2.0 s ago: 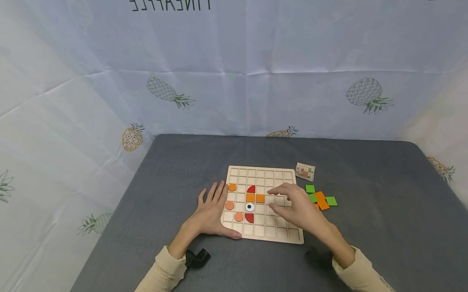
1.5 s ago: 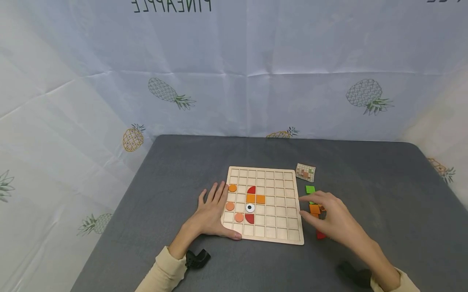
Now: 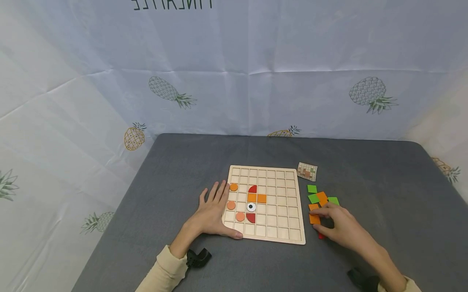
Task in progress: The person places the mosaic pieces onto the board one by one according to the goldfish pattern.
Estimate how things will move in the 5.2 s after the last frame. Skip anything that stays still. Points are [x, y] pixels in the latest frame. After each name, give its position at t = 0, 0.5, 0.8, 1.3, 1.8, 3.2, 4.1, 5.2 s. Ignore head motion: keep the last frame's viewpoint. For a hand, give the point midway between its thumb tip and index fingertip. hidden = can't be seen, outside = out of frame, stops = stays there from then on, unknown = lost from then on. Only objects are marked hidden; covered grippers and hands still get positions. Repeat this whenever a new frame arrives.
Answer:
orange square tile: [314, 219] [314, 220] [313, 221] [312, 222] [301, 213] [264, 208] stops
right hand: [312, 224] [312, 224] [312, 225] [309, 227] [299, 218] [261, 211] stops

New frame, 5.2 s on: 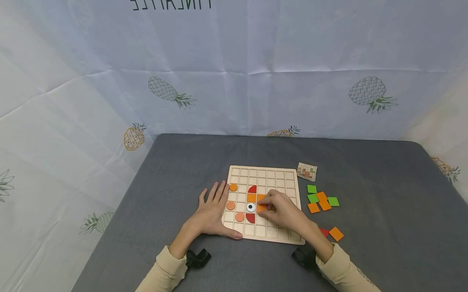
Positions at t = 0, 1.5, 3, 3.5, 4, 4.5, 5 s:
right hand: [258, 212] [258, 212] [319, 226] [332, 233] [334, 238] stops

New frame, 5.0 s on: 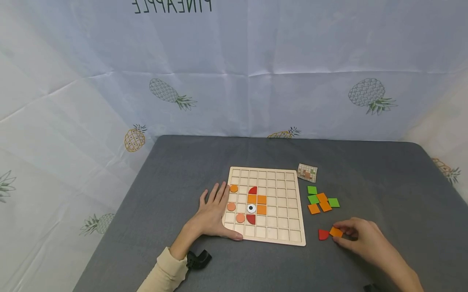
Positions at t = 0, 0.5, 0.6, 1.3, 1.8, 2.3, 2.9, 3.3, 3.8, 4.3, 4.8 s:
orange square tile: [336, 233] [332, 223] [330, 222] [303, 206] [282, 201] [266, 209] [262, 219] stops
right hand: [336, 237] [332, 228] [329, 227] [301, 213] [281, 206] [265, 213] [258, 223] stops

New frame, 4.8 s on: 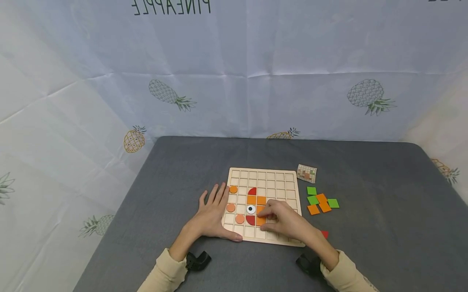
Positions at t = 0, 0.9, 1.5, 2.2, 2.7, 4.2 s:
right hand: [258, 226] [273, 215] [301, 211] [310, 212] [310, 217] [308, 216]

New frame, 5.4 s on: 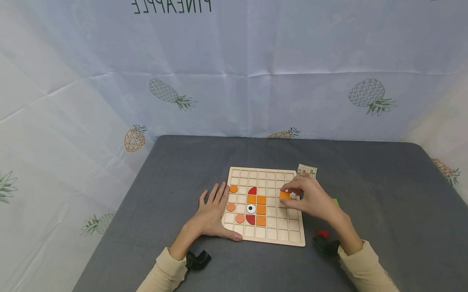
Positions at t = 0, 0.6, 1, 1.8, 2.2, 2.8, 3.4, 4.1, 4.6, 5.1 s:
orange square tile: [285, 195] [271, 197] [272, 199] stops
right hand: [282, 200] [268, 201] [269, 203] [268, 205] [269, 204] [269, 203] [284, 199] [313, 200] [320, 201] [323, 201]

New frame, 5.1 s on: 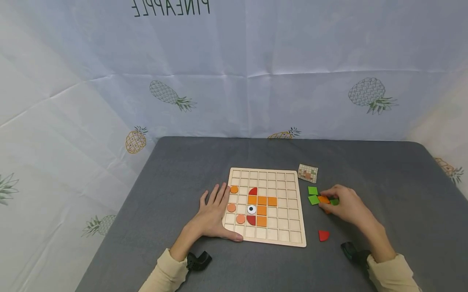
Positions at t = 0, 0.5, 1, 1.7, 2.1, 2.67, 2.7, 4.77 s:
orange square tile: [324, 200] [324, 198] [321, 195] [310, 196] [302, 197] [288, 202] [287, 202] [272, 211]
right hand: [324, 201] [326, 202] [322, 199] [309, 200] [301, 201] [288, 205] [287, 205] [271, 215]

